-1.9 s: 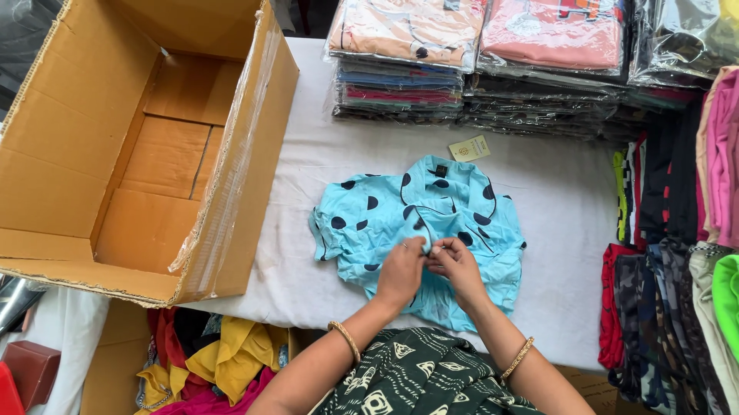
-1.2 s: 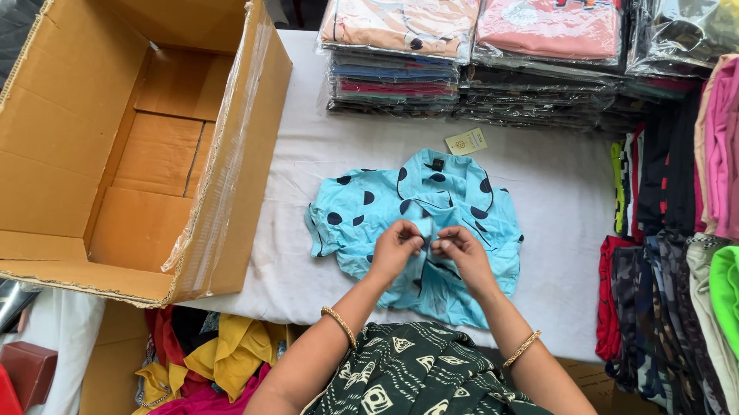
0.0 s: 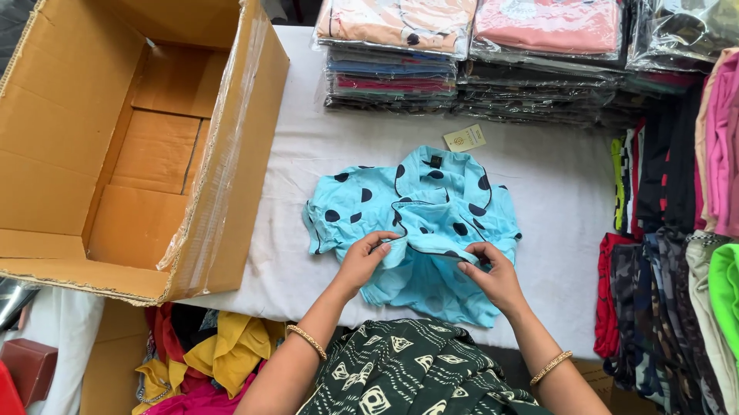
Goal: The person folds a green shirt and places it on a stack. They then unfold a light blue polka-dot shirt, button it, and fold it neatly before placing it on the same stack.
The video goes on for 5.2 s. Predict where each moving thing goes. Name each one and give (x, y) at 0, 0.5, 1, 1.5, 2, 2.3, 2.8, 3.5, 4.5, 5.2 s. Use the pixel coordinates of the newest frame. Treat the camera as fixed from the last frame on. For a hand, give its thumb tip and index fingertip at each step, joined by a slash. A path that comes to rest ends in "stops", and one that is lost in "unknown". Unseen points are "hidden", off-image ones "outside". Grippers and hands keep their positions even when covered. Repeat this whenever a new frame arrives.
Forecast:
light blue polka-dot shirt: (420, 231) (417, 241) (433, 247) (555, 169) outside (522, 183) (432, 195) (437, 244) (443, 215) (441, 205)
left hand: (390, 248)/(397, 242) (358, 200)/(352, 180) (370, 158)/(364, 152) outside outside (396, 11)/outside (329, 202)/(328, 197) (299, 318)/(304, 319) (318, 116)/(310, 112) (338, 103)/(331, 99)
right hand: (460, 266)/(466, 254) (511, 215)/(522, 205) (530, 246)/(530, 249) outside unknown

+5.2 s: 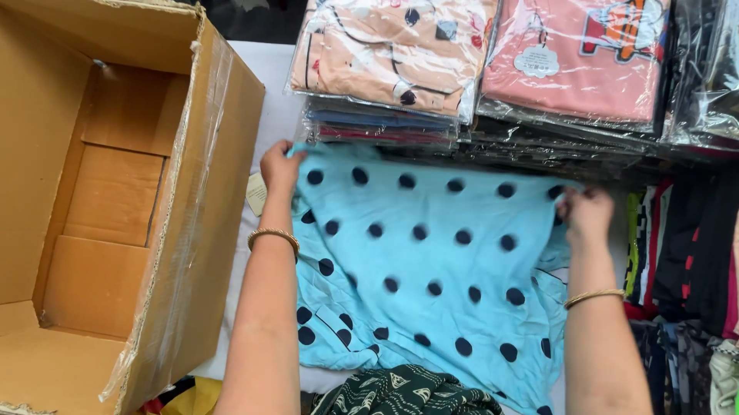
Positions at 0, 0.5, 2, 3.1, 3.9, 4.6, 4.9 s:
light blue polka-dot shirt: (425, 267) (423, 271) (422, 265) (418, 281) (421, 292) (422, 276) (429, 257)
left hand: (306, 154)/(298, 148) (277, 254)/(256, 233) (273, 356)/(267, 348) (279, 398)/(286, 394) (270, 404)/(283, 400) (277, 330)/(289, 321) (270, 290)/(268, 279)
right hand: (561, 192)/(564, 193) (587, 257)/(607, 239) (563, 387)/(566, 378) (571, 404)/(580, 397) outside (578, 389)/(580, 377) (583, 329)/(599, 316)

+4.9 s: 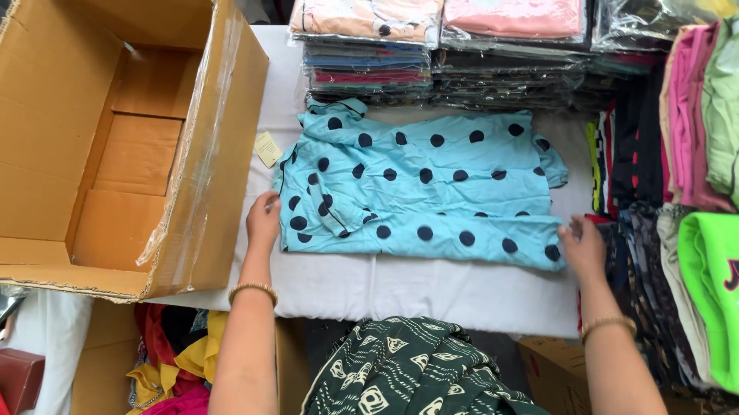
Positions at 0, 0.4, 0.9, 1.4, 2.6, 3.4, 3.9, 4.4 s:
light blue polka-dot shirt: (421, 188) (428, 200) (423, 210) (426, 201) (418, 198) (409, 198) (412, 201) (418, 196)
left hand: (280, 204)/(278, 196) (302, 238)/(294, 234) (292, 266)/(287, 272) (315, 215)/(306, 195) (302, 244)/(293, 239) (297, 231)/(301, 207) (296, 238)/(295, 209) (294, 243)/(283, 227)
right hand: (559, 230)/(573, 219) (534, 260)/(554, 259) (542, 280)/(562, 272) (487, 257)/(488, 240) (331, 244)/(324, 222) (363, 196)/(368, 187) (433, 260)/(440, 234) (537, 262)/(561, 264)

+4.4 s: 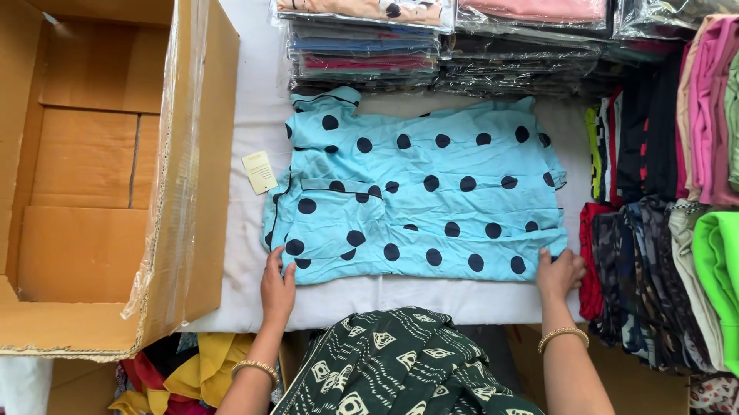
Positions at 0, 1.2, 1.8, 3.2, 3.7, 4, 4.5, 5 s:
light blue polka-dot shirt: (418, 194) (423, 201) (422, 198) (434, 210) (429, 227) (428, 220) (428, 223) (428, 227)
left hand: (294, 264)/(279, 247) (338, 249)/(327, 222) (346, 206)/(329, 181) (302, 180)/(301, 172) (314, 183)/(290, 171) (311, 152)/(295, 124) (316, 195)/(305, 176) (316, 211)/(331, 205)
right hand: (543, 252)/(566, 252) (518, 243)/(530, 217) (483, 192)/(491, 173) (565, 183)/(565, 174) (570, 196)/(564, 183) (548, 207)/(546, 197) (536, 215)/(541, 188) (542, 198)/(538, 191)

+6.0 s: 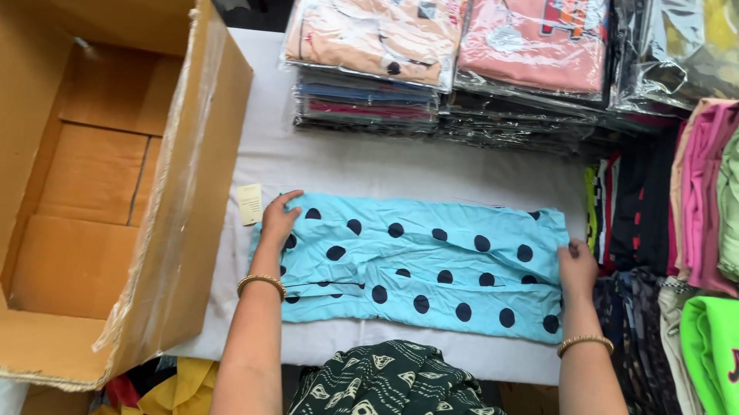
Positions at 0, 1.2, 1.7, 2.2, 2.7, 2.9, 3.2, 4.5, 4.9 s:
light blue polka-dot shirt: (410, 263) (412, 258) (427, 256) (419, 256) (420, 256) (421, 258) (421, 267) (367, 257) (379, 259)
left hand: (302, 210)/(301, 192) (299, 205)/(296, 182) (295, 209)/(287, 182) (292, 196)/(289, 181) (329, 221)/(318, 196) (300, 205)/(294, 195) (259, 287)/(262, 277) (284, 210)/(292, 205) (281, 220)/(288, 203)
right hand: (556, 248)/(565, 238) (486, 230)/(499, 204) (529, 231)/(549, 212) (485, 247)/(498, 223) (493, 251)/(508, 228) (509, 255)/(523, 235) (397, 288)/(394, 269) (330, 225)/(323, 212) (312, 277)/(296, 258)

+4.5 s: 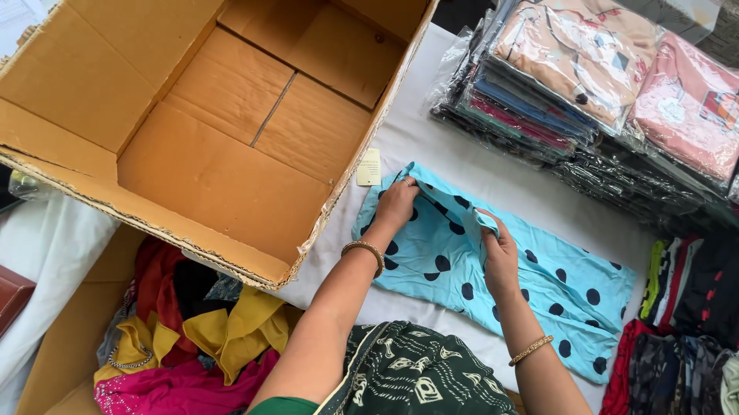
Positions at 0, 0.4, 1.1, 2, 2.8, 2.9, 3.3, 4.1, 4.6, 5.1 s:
light blue polka-dot shirt: (499, 267) (499, 272) (512, 280) (512, 286) (505, 281) (504, 279) (507, 280) (509, 280) (530, 287) (509, 282)
left hand: (410, 195)/(419, 194) (394, 202)/(408, 189) (425, 246)/(428, 226) (514, 302)/(521, 279) (607, 366)/(615, 361) (614, 345)/(621, 343) (606, 314)/(626, 292) (610, 316)/(620, 300) (625, 326)/(640, 302) (609, 359)/(640, 352)
right hand: (484, 227)/(477, 212) (430, 268)/(421, 245) (421, 278)/(422, 255) (638, 338)/(646, 325) (631, 304)/(639, 302) (637, 305)/(633, 301) (630, 308)/(629, 304) (644, 317)/(646, 310) (657, 331)/(663, 324) (648, 329)/(655, 314)

